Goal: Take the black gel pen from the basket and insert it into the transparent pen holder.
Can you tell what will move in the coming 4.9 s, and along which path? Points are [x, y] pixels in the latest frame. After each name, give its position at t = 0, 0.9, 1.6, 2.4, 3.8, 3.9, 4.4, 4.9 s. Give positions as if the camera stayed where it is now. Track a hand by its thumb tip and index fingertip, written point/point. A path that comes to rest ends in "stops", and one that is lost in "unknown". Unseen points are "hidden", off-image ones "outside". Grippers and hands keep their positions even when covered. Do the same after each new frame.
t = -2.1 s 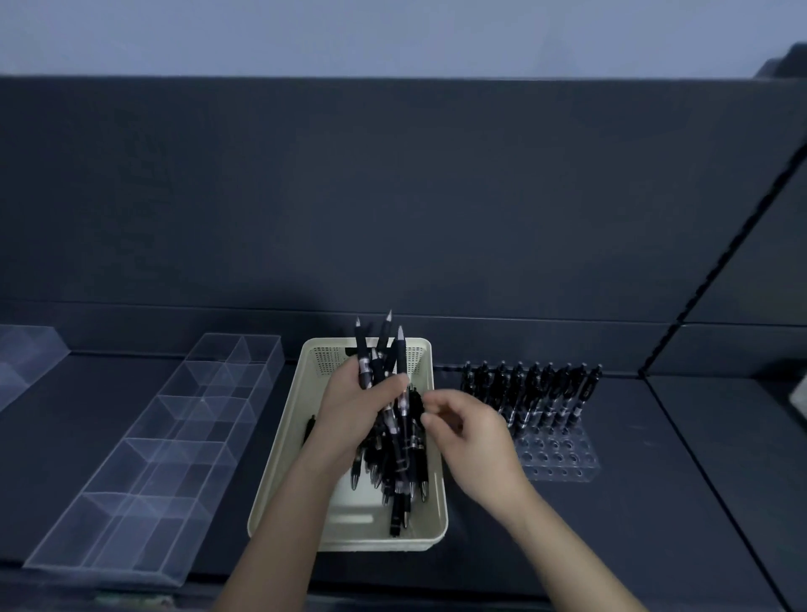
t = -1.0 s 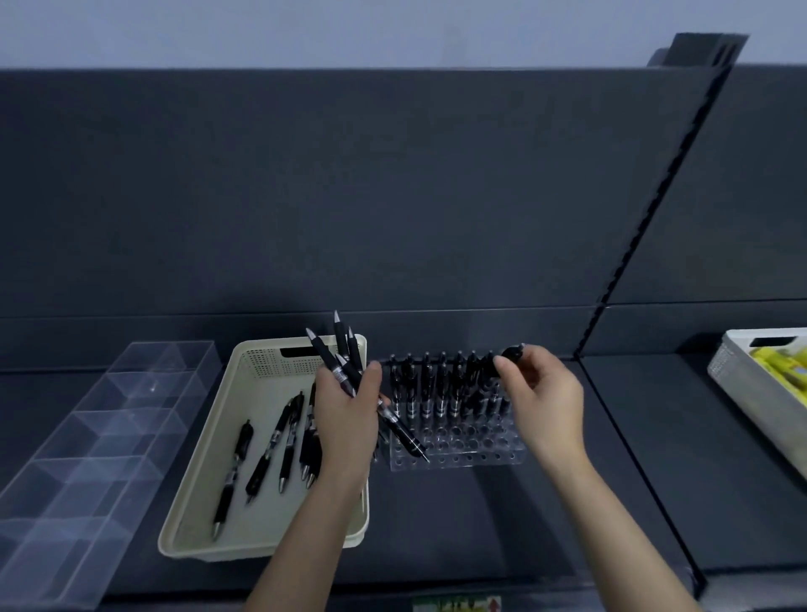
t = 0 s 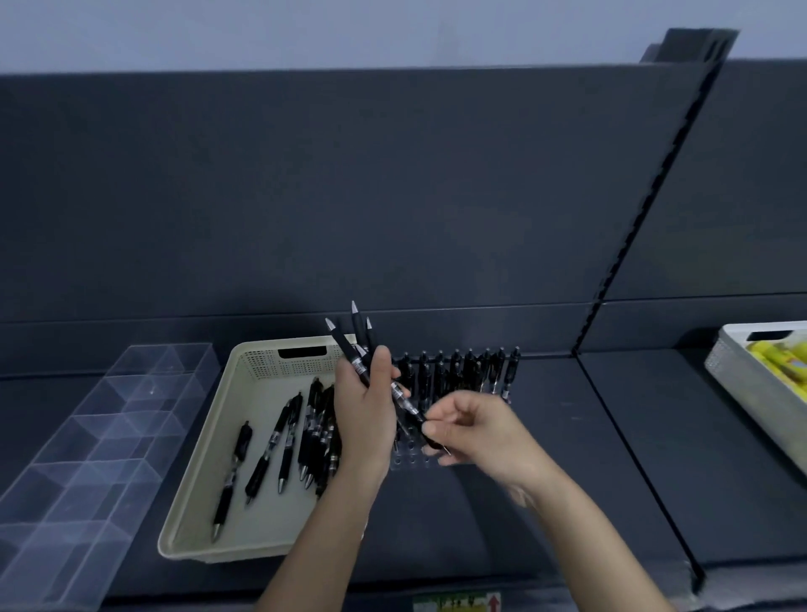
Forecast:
bunch of black gel pens: [367, 366] [370, 374] [383, 377] [415, 380] [447, 371] [442, 375] [447, 384] [441, 384]
black gel pen: [410, 409] [521, 362] [494, 374] [500, 383] hidden hidden hidden hidden
black gel pen: hidden hidden hidden hidden [520, 387] [540, 374] [502, 392] [502, 402]
left hand: [379, 345]/[379, 363] [383, 370]/[389, 382] [397, 375]/[401, 377] [429, 390]/[442, 394] [456, 373]/[465, 399] [452, 379]/[458, 405] [453, 390]/[464, 393] [448, 389]/[458, 389]
right hand: [420, 429]/[425, 426] [528, 347]/[528, 345] [495, 354]/[495, 342] [496, 373]/[502, 362] [519, 392]/[516, 377] [536, 375]/[539, 381] [501, 389]/[511, 400] [500, 397]/[510, 409]

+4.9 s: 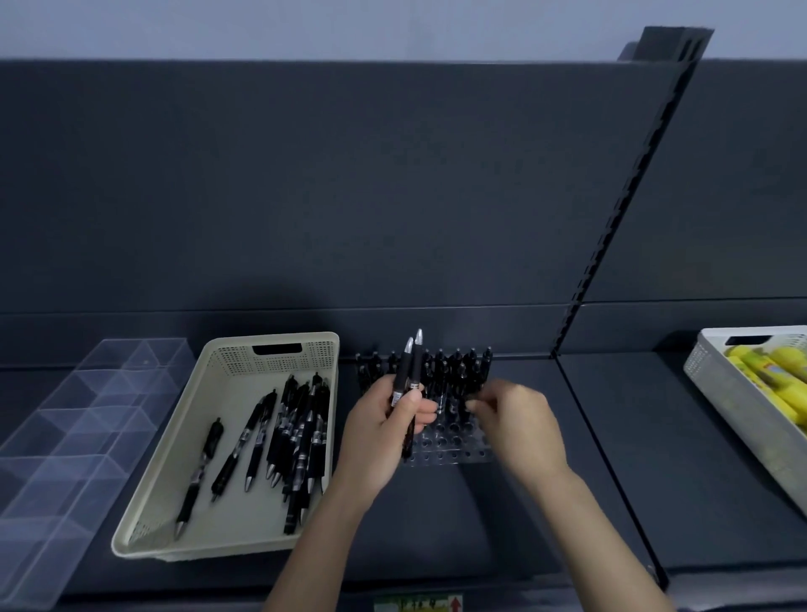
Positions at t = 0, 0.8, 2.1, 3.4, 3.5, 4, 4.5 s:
black gel pen: hidden [509, 364] [494, 383] [486, 383] stops
black gel pen: hidden [408, 377] [395, 406] [380, 385] [377, 391] [368, 399] [365, 415]
left hand: [414, 390]/[424, 390] [410, 387]/[431, 398] [400, 413]/[398, 405] [318, 435]/[312, 418] stops
right hand: [470, 398]/[480, 411] [527, 379]/[535, 366] [491, 376]/[503, 378] [376, 384]/[380, 378] [368, 392]/[375, 386] [357, 399]/[383, 411] [354, 409]/[382, 423]

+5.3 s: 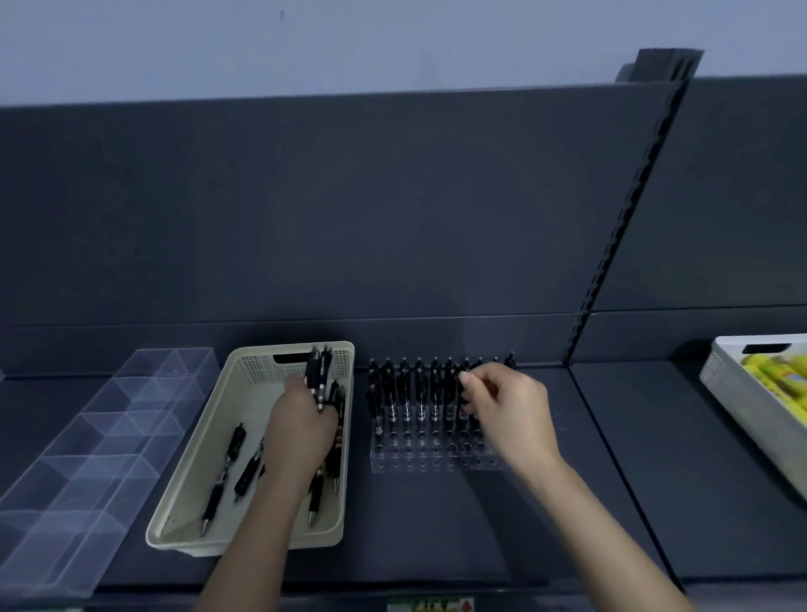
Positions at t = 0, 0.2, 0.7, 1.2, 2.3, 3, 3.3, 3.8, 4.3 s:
bunch of black gel pens: [317, 391] [328, 359] [363, 370] [393, 371] [324, 383] [313, 390] [317, 385] [328, 400] [317, 394]
black gel pen: hidden hidden hidden hidden [415, 379] [389, 402] hidden hidden hidden
black gel pen: hidden hidden hidden hidden hidden hidden [305, 370] [385, 389] [416, 391]
left hand: [319, 404]/[310, 396] [341, 373]/[334, 365] [381, 385]/[372, 373] [414, 382]/[405, 370] [338, 380]/[336, 383] [325, 368]/[325, 369] [332, 369]/[331, 364] [351, 391]/[352, 391] [332, 381]/[332, 389]
right hand: [464, 373]/[464, 392] [507, 360]/[508, 346] [503, 385]/[505, 387] [466, 350]/[468, 358] [416, 371]/[428, 383] [388, 401]/[408, 421] [370, 391]/[380, 404] [409, 362]/[418, 376] [422, 376]/[428, 385]

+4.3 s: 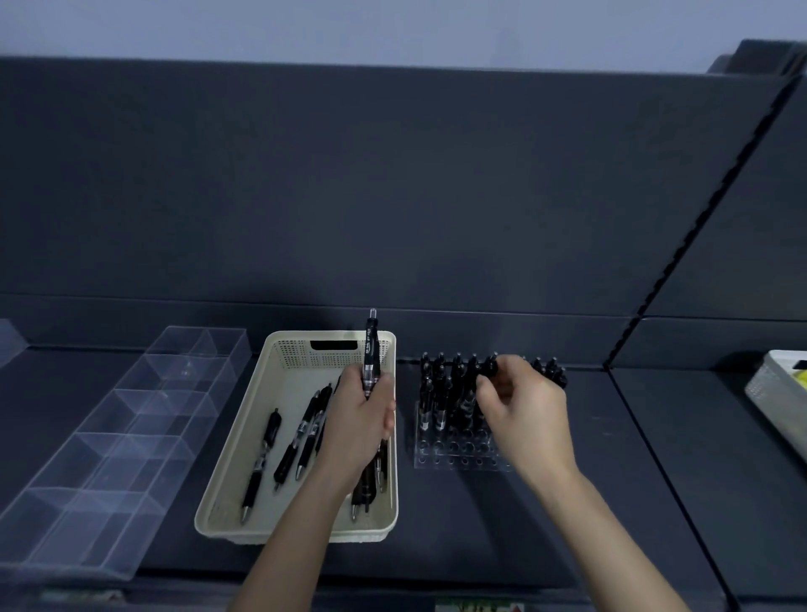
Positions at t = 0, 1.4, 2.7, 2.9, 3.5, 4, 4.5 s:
bunch of black gel pens: [371, 385] [410, 367] [396, 362] [395, 363] hidden hidden hidden
black gel pen: hidden [424, 368] [491, 382] [478, 395] hidden hidden hidden
black gel pen: hidden hidden [414, 414] [429, 416] [461, 382] [522, 374] [498, 389]
black gel pen: hidden hidden hidden hidden [399, 349] [432, 364] [438, 361]
left hand: [387, 373]/[387, 381] [432, 368]/[440, 363] [416, 349]/[434, 355] [416, 353]/[433, 354] [433, 358]/[442, 360] [427, 365]/[440, 376] [435, 376]/[441, 372]
right hand: [484, 374]/[491, 384] [451, 401]/[455, 402] [487, 376]/[493, 377] [476, 393]/[482, 391] [505, 399]/[506, 394] [514, 362]/[522, 360] [491, 380]/[501, 387]

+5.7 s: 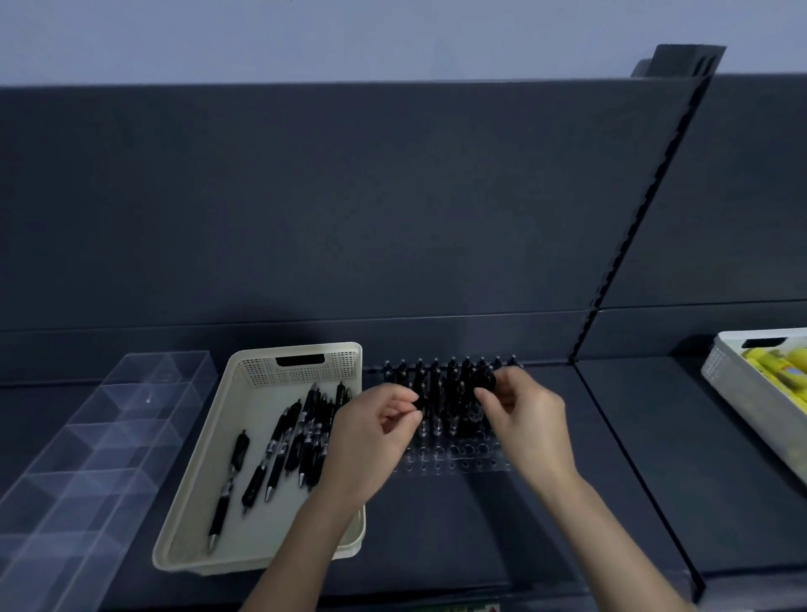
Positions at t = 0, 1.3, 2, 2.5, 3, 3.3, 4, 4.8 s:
bunch of black gel pens: hidden [310, 429] [296, 434] [276, 412] [288, 397] [320, 379] [430, 364] [449, 391]
black gel pen: hidden hidden hidden [302, 404] [336, 378] [396, 379] [519, 387] [492, 409]
black gel pen: hidden hidden hidden hidden [297, 362] [321, 347] [428, 338] [445, 370]
left hand: [418, 415]/[424, 402] [335, 431]/[330, 412] [317, 442]/[290, 419] [301, 420]/[301, 412] [324, 402]/[329, 383] [352, 378]/[345, 377] [458, 375]/[453, 376] [480, 403]/[478, 394]
right hand: [480, 388]/[487, 389] [382, 389]/[382, 366] [330, 407]/[323, 391] [337, 411]/[327, 404] [338, 374]/[342, 390] [395, 377]/[397, 382] [512, 387]/[521, 400] [484, 406]/[505, 422]

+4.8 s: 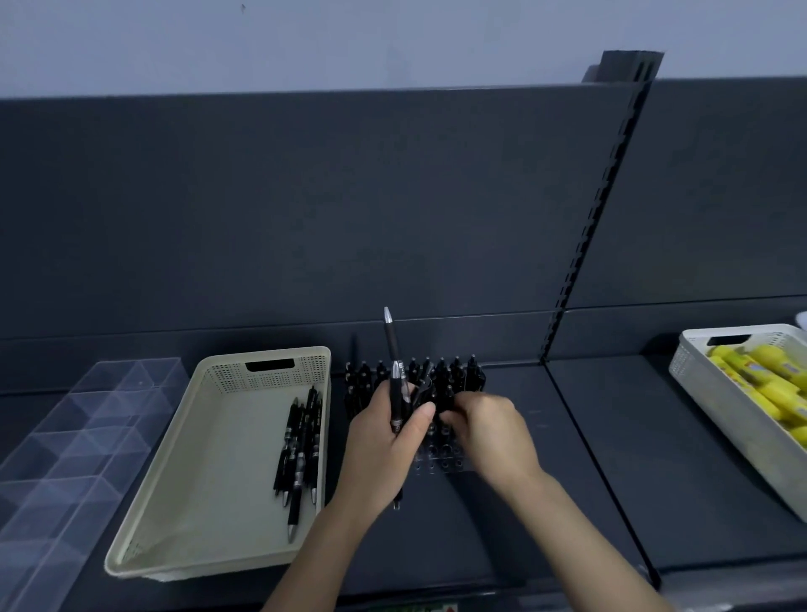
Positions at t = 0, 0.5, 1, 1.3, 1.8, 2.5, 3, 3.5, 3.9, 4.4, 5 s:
bunch of black gel pens: [401, 394] [438, 431] [421, 417] [429, 420] [399, 421] [399, 417] [421, 419] [416, 426] [407, 426] [390, 409] [314, 394]
black gel pen: [397, 372] [455, 394] [488, 409] [484, 431] [479, 397] [476, 422] hidden hidden hidden hidden hidden
black gel pen: hidden hidden hidden hidden hidden hidden [463, 417] [495, 399] [478, 405] hidden hidden
black gel pen: hidden hidden hidden hidden hidden hidden hidden hidden hidden [404, 454] [368, 427]
left hand: [431, 405]/[428, 395] [478, 444]/[470, 421] [462, 427]/[448, 403] [471, 436]/[451, 412] [420, 407]/[422, 411] [416, 398]/[424, 407] [439, 405]/[446, 415] [440, 416]/[452, 418] [430, 413]/[451, 400] [413, 392]/[429, 398] [338, 377]/[350, 373]
right hand: [444, 407]/[464, 423] [459, 382]/[456, 387] [503, 398]/[512, 398] [481, 440]/[474, 426] [467, 406]/[476, 416] [461, 423]/[477, 438] [487, 390]/[479, 392] [511, 371]/[504, 368] [479, 403]/[480, 393] [406, 460]/[410, 454] [369, 443]/[377, 446]

